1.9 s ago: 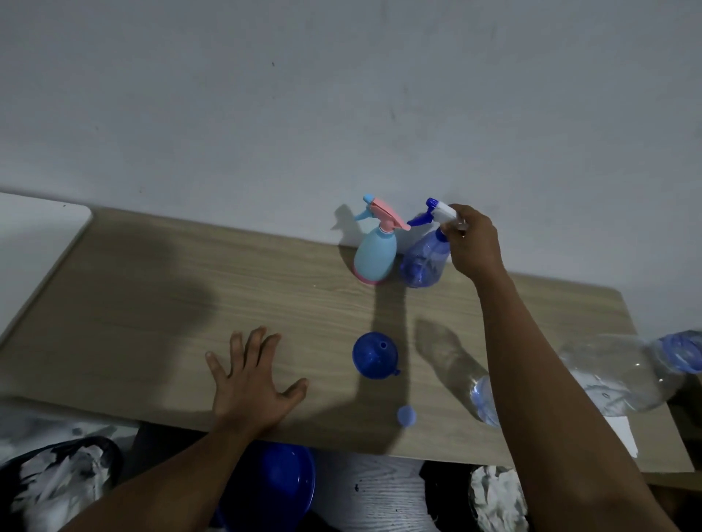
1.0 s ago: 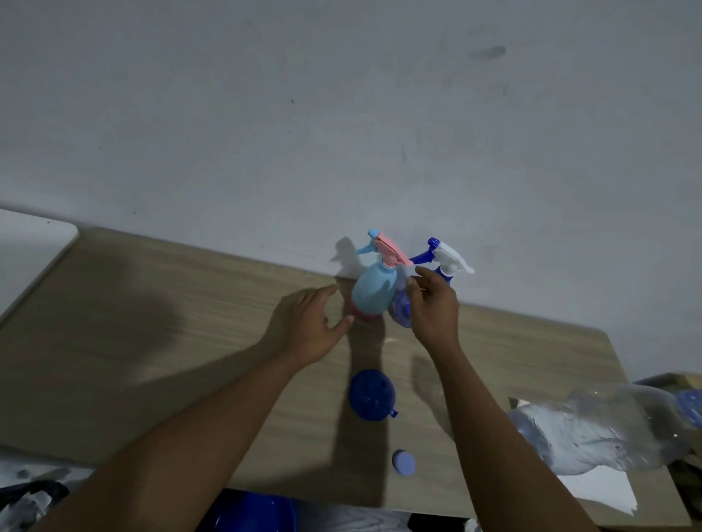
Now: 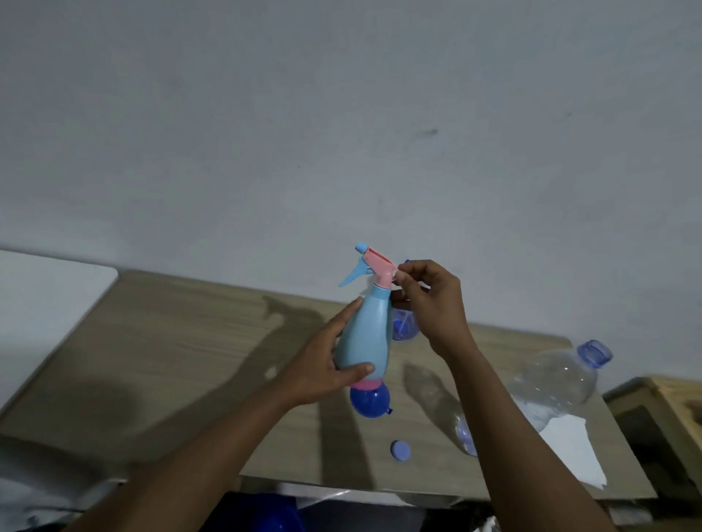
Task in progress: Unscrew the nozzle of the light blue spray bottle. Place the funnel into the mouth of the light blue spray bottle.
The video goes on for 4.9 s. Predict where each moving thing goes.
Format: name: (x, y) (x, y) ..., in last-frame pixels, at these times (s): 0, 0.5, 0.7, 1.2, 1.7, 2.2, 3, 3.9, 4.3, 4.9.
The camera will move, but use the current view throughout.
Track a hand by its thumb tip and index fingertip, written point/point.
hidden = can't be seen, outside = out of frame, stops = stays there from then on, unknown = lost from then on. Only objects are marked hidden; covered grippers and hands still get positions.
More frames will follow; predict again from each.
light blue spray bottle body: (365, 338) (378, 363) (386, 376) (389, 381) (388, 378) (390, 376) (388, 352) (337, 403) (329, 408) (331, 409)
pink and blue spray nozzle: (376, 265) (392, 258) (402, 261) (407, 250) (410, 244) (411, 244) (410, 221) (419, 367) (412, 382) (417, 385)
left hand: (374, 363)/(361, 300) (389, 403)/(377, 311) (399, 421)/(384, 319) (401, 430)/(388, 319) (405, 423)/(392, 313) (404, 417)/(390, 309) (398, 388)/(384, 290) (343, 432)/(335, 377) (331, 439)/(317, 393) (329, 438)/(315, 386)
right hand: (400, 275)/(398, 276) (412, 282)/(398, 277) (402, 293)/(410, 280) (416, 289)/(414, 272) (418, 284)/(417, 265) (418, 287)/(419, 266) (410, 262)/(417, 238) (429, 385)/(429, 361) (425, 394)/(425, 381) (398, 418)/(387, 413)

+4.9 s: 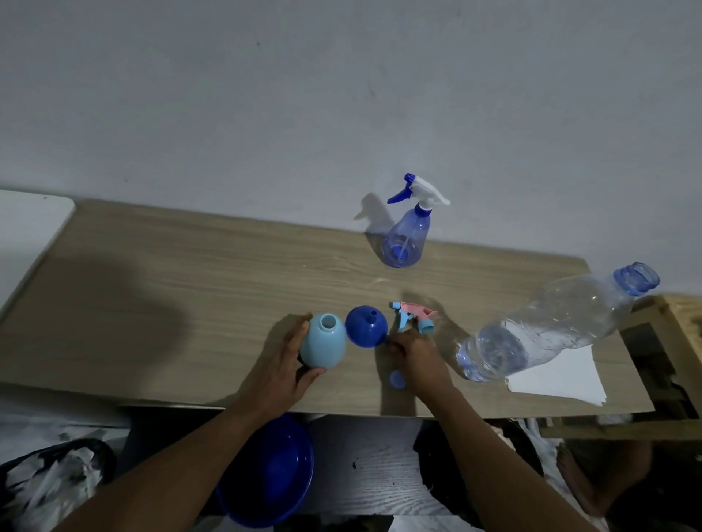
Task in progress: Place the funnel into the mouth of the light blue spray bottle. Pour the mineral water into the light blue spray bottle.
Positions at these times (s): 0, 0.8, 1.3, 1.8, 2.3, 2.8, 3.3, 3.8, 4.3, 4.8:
light blue spray bottle body: (324, 342) (322, 343) (320, 347) (319, 350) (323, 350) (335, 365) (337, 374) (324, 377) (317, 379) (316, 381)
blue funnel: (366, 326) (365, 294) (349, 302) (329, 317) (329, 315) (329, 315) (334, 315) (332, 316) stops
clear mineral water bottle: (554, 324) (554, 324) (554, 324) (554, 324) (554, 324) (550, 334) (535, 345) (486, 398) (476, 392) (475, 389)
left hand: (322, 371)/(305, 320) (322, 369)/(303, 322) (321, 370)/(304, 323) (321, 371)/(301, 324) (323, 373)/(303, 332) (341, 357)/(282, 302) (351, 343)/(317, 301) (346, 347)/(314, 294) stops
right hand: (396, 348)/(385, 342) (399, 303)/(389, 305) (383, 326)/(375, 313) (367, 325)/(361, 330) (457, 357)/(449, 360) (537, 334)/(601, 295) (535, 330)/(575, 252) (420, 366)/(414, 293) (401, 368)/(398, 294) (404, 368)/(403, 295)

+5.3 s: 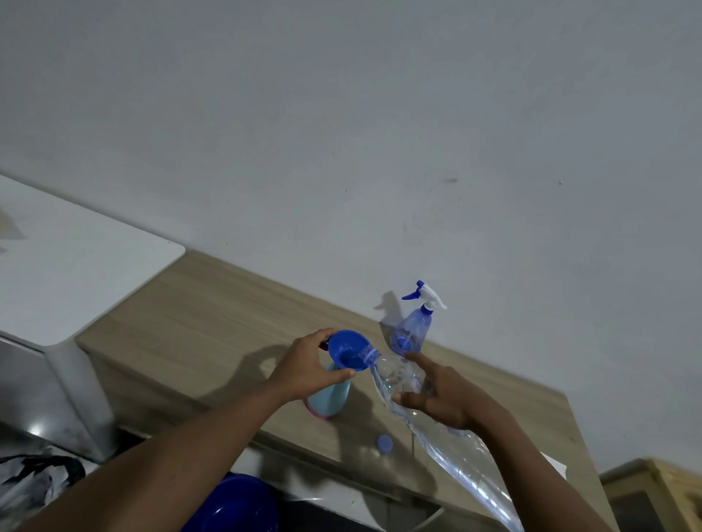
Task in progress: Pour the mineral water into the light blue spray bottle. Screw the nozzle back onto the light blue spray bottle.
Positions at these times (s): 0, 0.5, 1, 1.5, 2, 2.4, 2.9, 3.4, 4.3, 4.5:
light blue spray bottle body: (328, 395) (330, 396) (333, 394) (330, 394) (327, 390) (330, 385) (314, 379) (315, 377) (321, 363) (329, 357)
pink and blue spray nozzle: (409, 393) (409, 393) (409, 393) (409, 393) (409, 393) (409, 393) (409, 393) (405, 390) (418, 362) (445, 320)
blue funnel: (349, 350) (348, 353) (347, 355) (346, 354) (346, 356) (367, 354) (365, 386) (349, 398) stops
clear mineral water bottle: (442, 433) (465, 419) (492, 412) (499, 405) stops
left hand: (355, 372)/(343, 333) (355, 378)/(345, 338) (350, 380)/(347, 346) (349, 379)/(344, 339) (343, 385)/(330, 330) (337, 391)/(334, 361) (318, 388)/(317, 356) (313, 395)/(315, 355) (322, 382)/(318, 336) (331, 375)/(326, 328)
right hand: (395, 394)/(403, 351) (449, 383)/(476, 347) (499, 396)/(544, 384) (422, 383)/(421, 382) (367, 362)/(359, 373) (384, 363)/(379, 373) (377, 399)/(368, 398) (398, 404)/(390, 401) (415, 375)/(426, 357) (436, 333)/(451, 318)

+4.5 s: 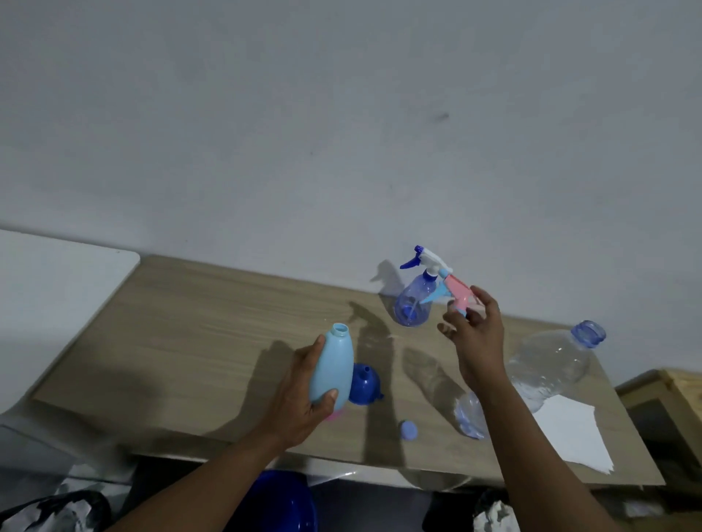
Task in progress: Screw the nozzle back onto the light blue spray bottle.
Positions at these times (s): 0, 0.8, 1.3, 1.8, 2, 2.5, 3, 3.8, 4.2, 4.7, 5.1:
light blue spray bottle body: (332, 370) (381, 375) (396, 390) (397, 375) (402, 378) (401, 373) (396, 367) (395, 356) (397, 339) (405, 339) (403, 337)
pink and blue spray nozzle: (455, 290) (427, 258) (420, 280) (437, 272) (443, 271) (454, 268) (446, 272) (445, 252) (451, 246) (460, 230) (459, 227)
left hand: (339, 388)/(322, 335) (384, 391)/(368, 318) (406, 396)/(389, 313) (402, 387)/(392, 308) (410, 390)/(401, 307) (410, 389)/(397, 304) (410, 388)/(395, 305) (408, 377)/(392, 292) (410, 369)/(394, 288) (412, 368)/(401, 284) (417, 370)/(398, 296)
right hand: (450, 311)/(465, 290) (418, 285)/(434, 234) (428, 302)/(427, 253) (425, 304)/(418, 288) (434, 309)/(427, 282) (428, 307)/(429, 268) (433, 296)/(426, 280) (427, 287)/(416, 266) (415, 281)/(423, 254) (429, 267)/(436, 239) (437, 260)/(451, 221)

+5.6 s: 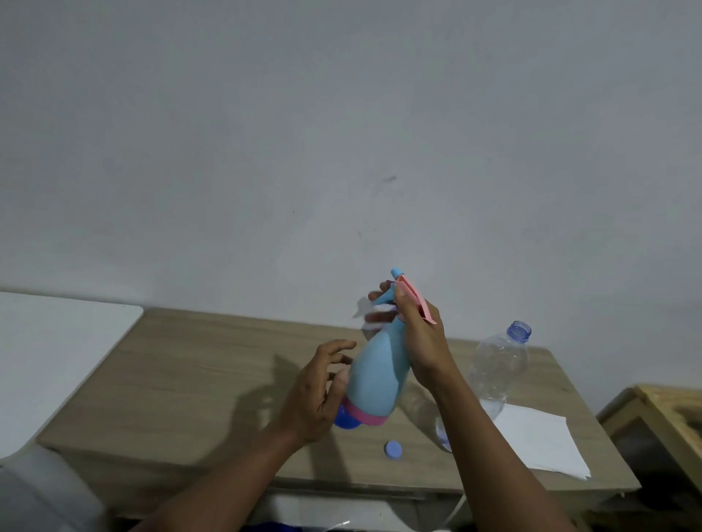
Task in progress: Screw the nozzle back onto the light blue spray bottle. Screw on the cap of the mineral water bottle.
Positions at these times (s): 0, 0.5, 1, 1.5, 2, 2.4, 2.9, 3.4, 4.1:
light blue spray bottle body: (378, 373) (409, 466) (425, 467) (410, 356) (419, 330) stops
pink and blue spray nozzle: (407, 292) (393, 380) (418, 381) (415, 301) (427, 301) stops
small blue bottle cap: (393, 449) (393, 449) (393, 449) (393, 449) (393, 449) (393, 449) (393, 449) (400, 459) (538, 358)
left hand: (348, 366)/(350, 339) (291, 448)/(251, 407) (296, 447)/(256, 404) (307, 420)/(280, 392) (306, 422)/(281, 392) (306, 423)/(281, 392) (307, 421)/(281, 392) (319, 441)/(291, 417) (486, 404)/(462, 369)
right hand: (399, 286)/(377, 291) (383, 369)/(374, 384) (406, 370)/(415, 384) (417, 305)/(418, 316) (433, 307)/(432, 306) (429, 307)/(432, 295) (419, 342)/(420, 328) (399, 463)/(396, 452) (542, 368)/(538, 349)

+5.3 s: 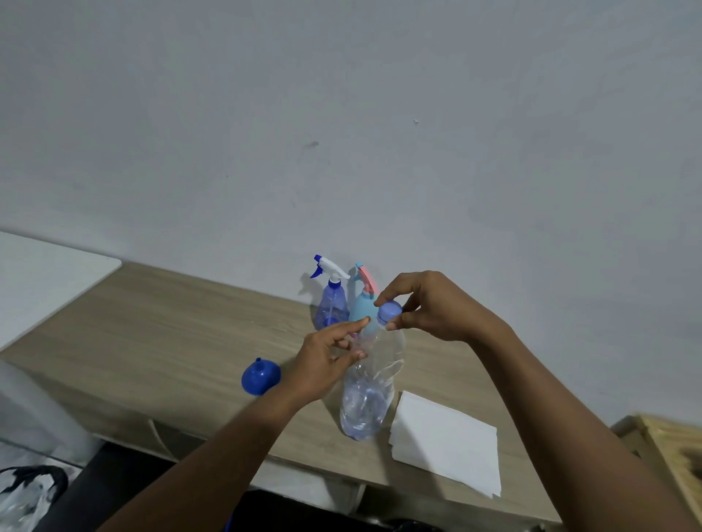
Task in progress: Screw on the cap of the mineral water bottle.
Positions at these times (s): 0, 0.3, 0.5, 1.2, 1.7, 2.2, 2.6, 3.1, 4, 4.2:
small blue bottle cap: (389, 313) (389, 310) (391, 310) (389, 309) (389, 309) (392, 311) (392, 311) (392, 313) (396, 319) (407, 324)
left hand: (363, 353)/(364, 317) (361, 352)/(364, 315) (362, 351)/(365, 315) (361, 351)/(364, 314) (361, 351)/(363, 314) (364, 351)/(364, 317) (365, 353)/(366, 317) (365, 353)/(365, 318) (336, 364)/(333, 340) (288, 369)/(266, 345)
right hand: (385, 325)/(376, 306) (388, 325)/(375, 304) (389, 325)/(374, 307) (386, 313)/(379, 297) (379, 321)/(384, 304) (376, 320)/(384, 307) (384, 315)/(381, 303) (386, 311)/(382, 305) (359, 403)/(386, 370) (356, 414)/(382, 383)

